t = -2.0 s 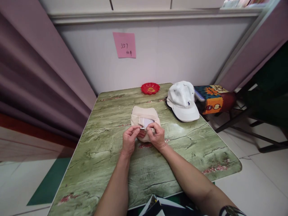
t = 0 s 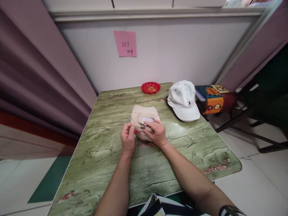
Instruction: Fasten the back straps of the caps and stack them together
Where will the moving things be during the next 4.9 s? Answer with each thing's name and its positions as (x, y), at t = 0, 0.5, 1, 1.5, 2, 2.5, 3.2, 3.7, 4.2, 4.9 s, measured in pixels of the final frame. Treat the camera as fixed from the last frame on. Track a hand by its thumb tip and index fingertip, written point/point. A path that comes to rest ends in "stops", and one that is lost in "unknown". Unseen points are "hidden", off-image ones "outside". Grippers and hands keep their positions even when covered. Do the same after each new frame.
left hand: (134, 126)/(134, 126) (128, 125)/(127, 125) (133, 126)/(132, 124) (142, 130)/(143, 122) (143, 131)/(143, 127) (140, 130)/(141, 127) (141, 132)/(142, 129) (139, 130)/(139, 131) (141, 132)/(139, 134) (142, 135)/(140, 137)
right hand: (143, 131)/(144, 123) (151, 123)/(150, 119) (144, 129)/(144, 127) (147, 128)/(145, 127) (149, 128)/(148, 130) (147, 128)/(147, 132) (145, 130)/(147, 131) (153, 122)/(149, 127) (152, 123)/(149, 127) (151, 124)/(149, 128)

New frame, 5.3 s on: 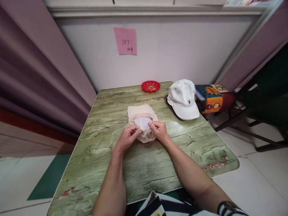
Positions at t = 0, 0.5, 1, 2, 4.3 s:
beige baseball cap: (142, 122) (142, 122) (141, 122) (141, 120) (139, 110)
left hand: (142, 132)/(141, 134) (140, 129)/(139, 132) (138, 129)/(137, 130) (138, 127)/(135, 128) unknown
right hand: (148, 124)/(155, 132) (147, 125)/(150, 131) (147, 124)/(152, 130) (157, 124)/(150, 116) (157, 119)/(154, 116)

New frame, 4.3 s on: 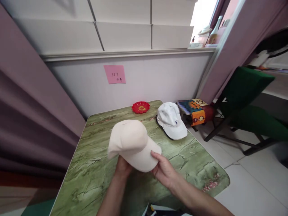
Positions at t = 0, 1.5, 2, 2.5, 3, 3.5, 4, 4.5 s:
beige baseball cap: (133, 143) (172, 119) (172, 119) (172, 123) stops
right hand: (151, 150)/(148, 145) (181, 133)/(184, 141) (167, 111)/(176, 102) (164, 118)/(168, 111) (150, 146)/(148, 143) (144, 160)/(142, 164) (144, 161)/(142, 164) (136, 141)/(139, 119)

